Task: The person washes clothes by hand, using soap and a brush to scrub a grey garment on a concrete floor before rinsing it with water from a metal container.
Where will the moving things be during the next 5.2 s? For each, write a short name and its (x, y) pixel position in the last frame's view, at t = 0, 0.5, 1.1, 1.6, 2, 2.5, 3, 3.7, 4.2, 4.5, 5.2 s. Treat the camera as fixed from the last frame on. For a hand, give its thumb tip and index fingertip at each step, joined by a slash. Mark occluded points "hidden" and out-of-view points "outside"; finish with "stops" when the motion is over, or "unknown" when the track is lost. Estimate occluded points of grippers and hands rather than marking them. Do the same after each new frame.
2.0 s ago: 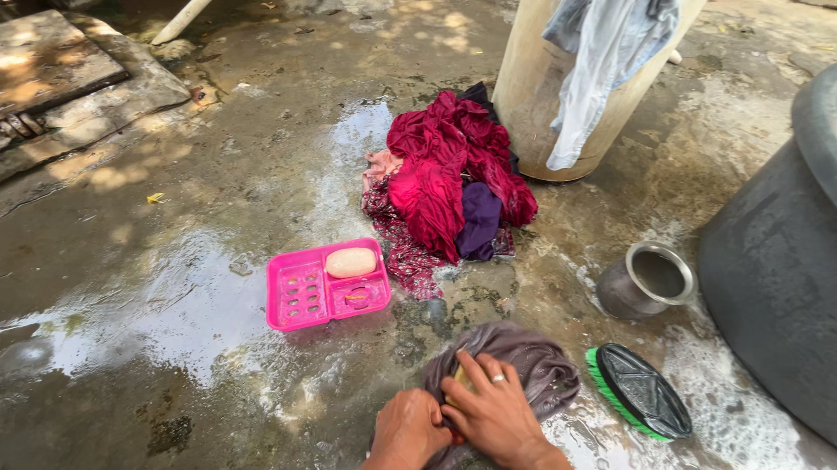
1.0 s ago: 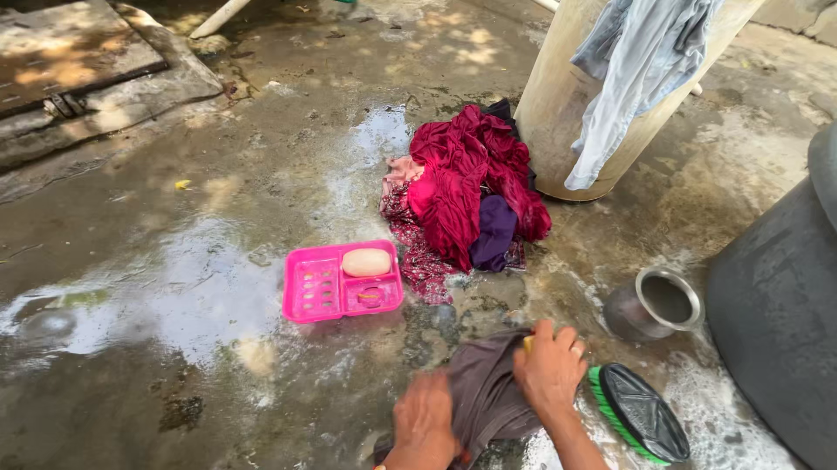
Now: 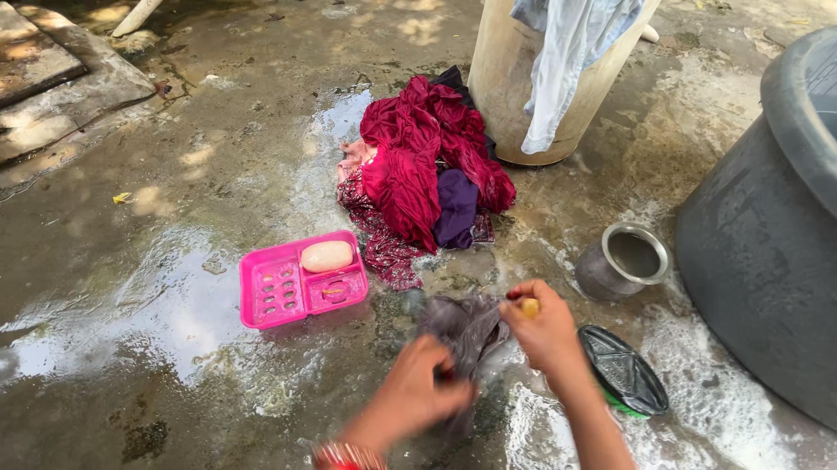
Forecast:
grey garment: (464, 342) (447, 361) (460, 322) (439, 342) (460, 344) (454, 354) (454, 354) (447, 327) (418, 387) (418, 378) (451, 347)
yellow-brown soap bar: (528, 308) (449, 277) (356, 287) (336, 293) stops
black scrub brush with green bristles: (623, 372) (623, 372) (623, 372) (623, 372) (623, 372) (629, 380) (597, 363) (444, 349) (421, 354) (441, 345) (431, 316)
left hand: (466, 391)/(440, 378) (429, 417)/(425, 404) (447, 372)/(438, 339) (423, 342)/(415, 318) (433, 349)/(432, 314) (527, 357)/(543, 330) (608, 367)/(625, 337) (430, 368)/(422, 339) (432, 411)/(399, 355) (438, 414)/(381, 341) (434, 398)/(368, 360)
right hand: (499, 320)/(499, 309) (439, 281)/(460, 263) (362, 270)/(376, 260) (482, 311)/(488, 284) (551, 361)/(555, 325) (544, 366)/(563, 330) (603, 380)/(630, 339) (439, 374)/(450, 319) (436, 336)/(443, 312) (434, 309)/(441, 280) (411, 332)/(411, 294)

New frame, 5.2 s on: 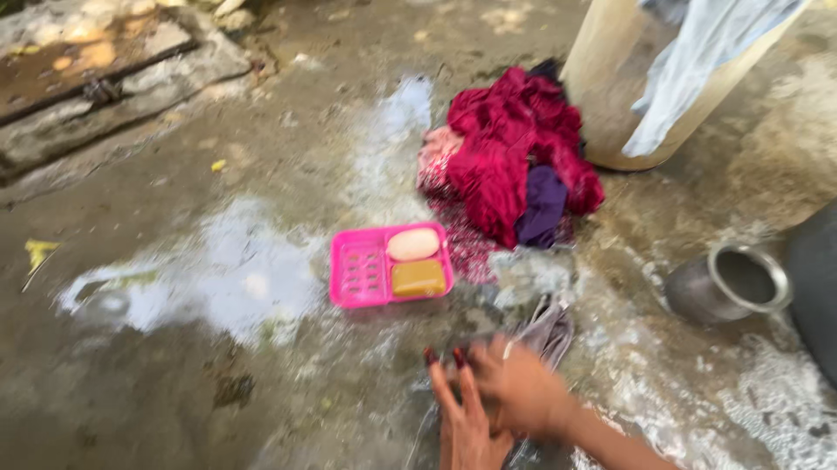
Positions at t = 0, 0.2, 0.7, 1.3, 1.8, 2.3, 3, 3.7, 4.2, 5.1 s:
grey garment: (536, 346) (507, 380) (520, 395) (551, 288) (506, 350) (486, 333) (516, 366) stops
black scrub brush with green bristles: (505, 312) (502, 304) (507, 334) (608, 352) (499, 311) (487, 336) (562, 390) (537, 301) (521, 294) (512, 300)
left hand: (513, 394)/(457, 346) (528, 432)/(462, 345) (530, 433)/(469, 333) (542, 272)/(538, 269) (486, 413)/(499, 414) (500, 401)/(499, 403) (519, 295)/(524, 284) (509, 397)/(487, 360) (493, 387)/(460, 333) (507, 409)/(442, 326)
right hand: (495, 325)/(497, 287) (516, 306)/(529, 275) (512, 349)/(510, 315) (600, 322)/(580, 309) (486, 340)/(486, 297) (520, 310)/(524, 292) (542, 343)/(561, 316) (526, 327)/(545, 292) (511, 311)/(522, 284) (504, 316)/(509, 285)

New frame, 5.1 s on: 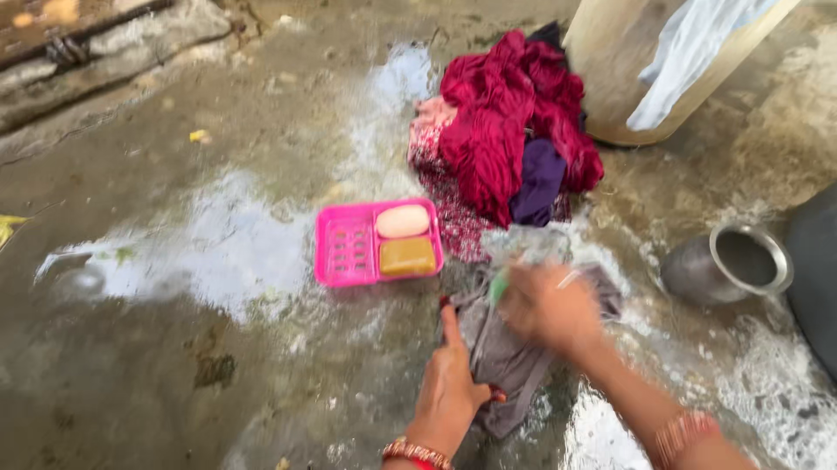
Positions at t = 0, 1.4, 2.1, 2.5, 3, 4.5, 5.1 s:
grey garment: (507, 355) (534, 298) (482, 352) (502, 341) (533, 367) (528, 380) (534, 371)
black scrub brush with green bristles: (507, 290) (606, 317) (479, 323) (518, 276) (607, 325) (492, 316) (522, 301)
left hand: (499, 402)/(434, 316) (532, 277)/(532, 257) (485, 384)/(493, 386) (501, 390)/(494, 381) (522, 279)/(523, 313) (500, 387)/(512, 363) (511, 385)/(510, 383)
right hand: (498, 306)/(504, 275) (600, 279)/(581, 279) (478, 342)/(474, 303) (506, 280)/(521, 258) (609, 273)/(594, 276) (483, 330)/(488, 289) (532, 302)/(535, 295)

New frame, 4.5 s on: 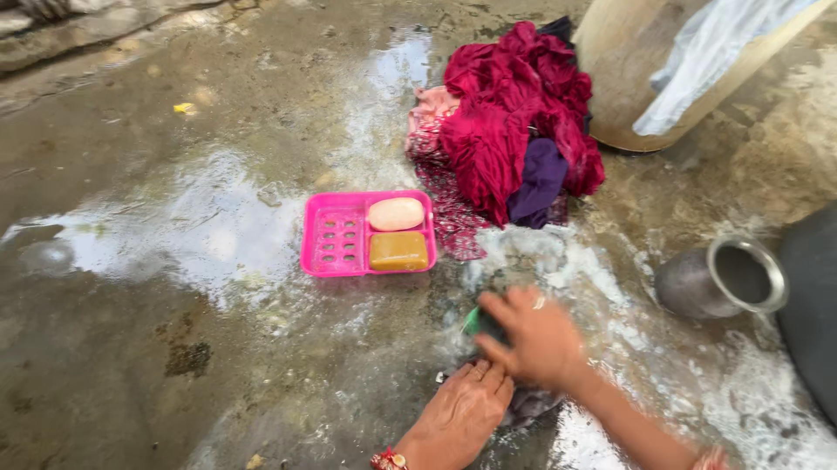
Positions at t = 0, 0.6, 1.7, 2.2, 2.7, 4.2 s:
grey garment: (523, 398) (528, 386) (557, 348) (525, 377) (534, 364) (571, 367)
black scrub brush with green bristles: (487, 324) (517, 307) (637, 368) (535, 278) (601, 324) (652, 329)
left hand: (492, 403)/(507, 378) (504, 400)/(502, 397) (558, 328)/(543, 334) (480, 370)/(472, 371) (479, 373)/(486, 341) (581, 158)/(589, 198)
right hand: (477, 340)/(485, 297) (529, 309)/(531, 302) (667, 312)/(651, 320) (512, 302)/(525, 281) (582, 286)/(601, 264) (677, 182)/(639, 244)

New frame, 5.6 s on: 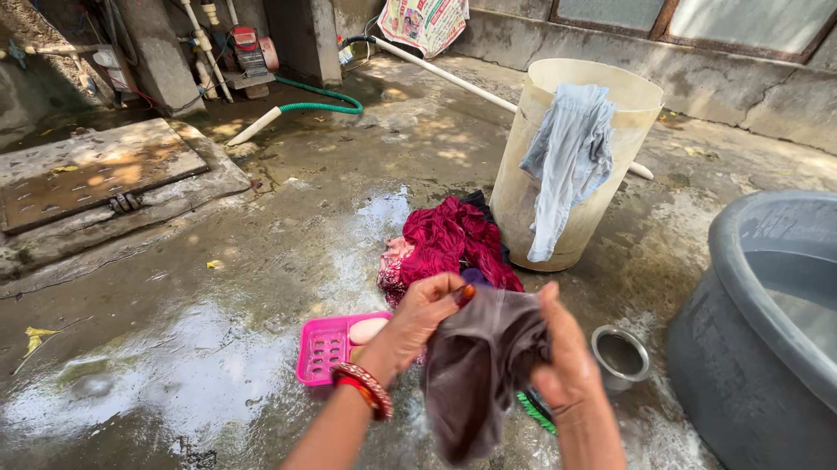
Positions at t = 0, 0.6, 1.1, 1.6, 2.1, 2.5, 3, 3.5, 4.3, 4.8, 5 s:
grey garment: (479, 366) (509, 414) (489, 391) (428, 376) (396, 407) (394, 414) (389, 403) (412, 386) (436, 465) (471, 463) (448, 447)
yellow-brown soap bar: (357, 352) (357, 352) (357, 352) (357, 352) (364, 360) (354, 363) (364, 366) (354, 371) stops
left hand: (470, 292)/(470, 297) (476, 341)/(486, 350) (484, 348)/(490, 360) (409, 319)/(420, 325) (352, 372)/(335, 346) (362, 376)/(350, 359) (348, 371)/(345, 361) (393, 340)/(400, 338) (433, 364)/(426, 372) (416, 355)/(427, 364) (417, 369)/(428, 380)
right hand: (546, 294)/(526, 299) (473, 344)/(469, 357) (504, 324)/(501, 347) (472, 329)/(457, 332) (391, 333)/(396, 346) (360, 348)/(370, 349) (389, 336)/(384, 345) (431, 320)/(425, 342) (424, 366)/(434, 356) (401, 395)/(407, 371) (438, 341)/(447, 330)

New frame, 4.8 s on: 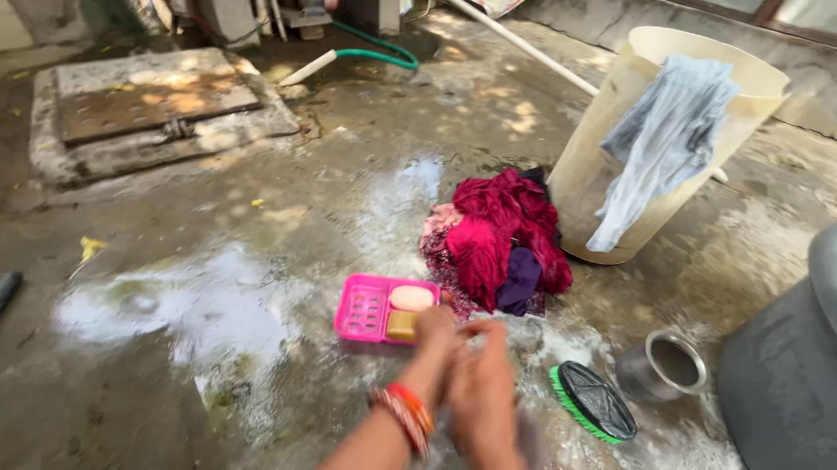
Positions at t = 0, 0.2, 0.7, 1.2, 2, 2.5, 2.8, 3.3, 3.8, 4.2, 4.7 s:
grey garment: (523, 431) (497, 411) (475, 425) (502, 389) (502, 332) (464, 362) (467, 380) (485, 394) (528, 381) (522, 350) (528, 345)
left hand: (470, 315)/(481, 326) (469, 330)/(479, 342) (468, 295)/(476, 300) (504, 311)/(508, 310) (492, 284)/(499, 277) (508, 310)/(521, 336) (519, 320)/(525, 340) (497, 295)/(503, 302) (527, 323)/(533, 342) (509, 271)/(510, 253) (517, 288)/(517, 285)
right hand: (466, 350)/(474, 328) (506, 304)/(515, 295) (493, 315)/(499, 307) (530, 288)/(523, 291) (536, 294)/(527, 285) (545, 268)/(524, 307) (545, 296)/(534, 333) (513, 323)/(510, 347) (577, 278)/(559, 312) (577, 314)/(577, 332) (586, 283)/(566, 279)

